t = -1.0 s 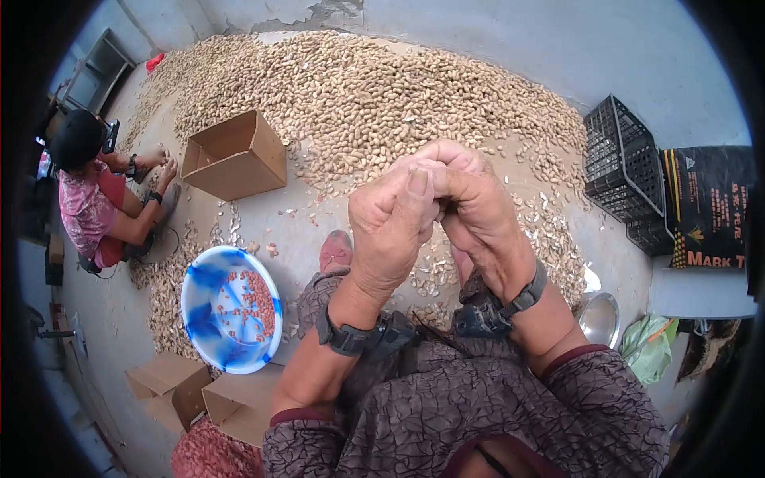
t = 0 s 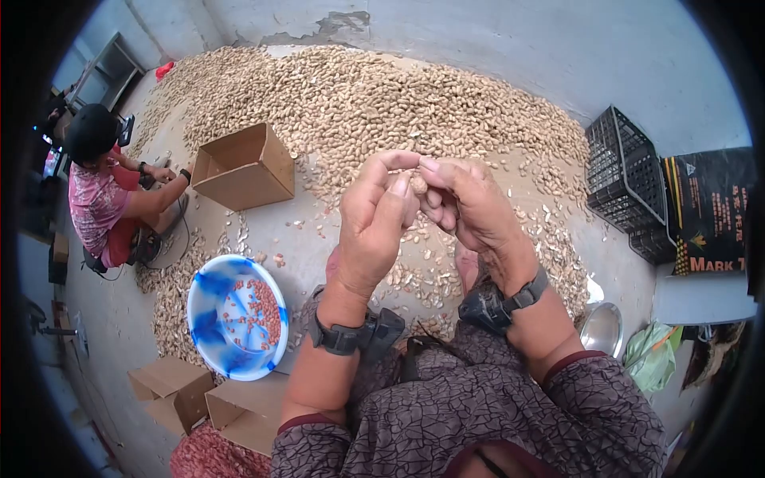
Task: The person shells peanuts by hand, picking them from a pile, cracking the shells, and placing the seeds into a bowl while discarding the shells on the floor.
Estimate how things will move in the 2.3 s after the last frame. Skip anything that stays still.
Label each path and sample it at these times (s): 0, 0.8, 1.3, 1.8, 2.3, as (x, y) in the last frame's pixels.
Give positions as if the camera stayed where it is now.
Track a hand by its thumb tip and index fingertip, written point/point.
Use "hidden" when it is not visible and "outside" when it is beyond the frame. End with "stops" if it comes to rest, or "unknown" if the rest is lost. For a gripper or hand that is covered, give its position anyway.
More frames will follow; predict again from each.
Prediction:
peanut in shell: (417, 184) (421, 158) (433, 165) (435, 164) hidden
left hand: (410, 186)/(422, 172) (417, 158)/(431, 178) (441, 170)/(427, 188) (438, 169)/(437, 185) (417, 153)/(424, 176)
right hand: (428, 163)/(425, 200) (430, 149)/(434, 187) (442, 143)/(437, 187) (441, 154)/(442, 195) (452, 148)/(457, 177)

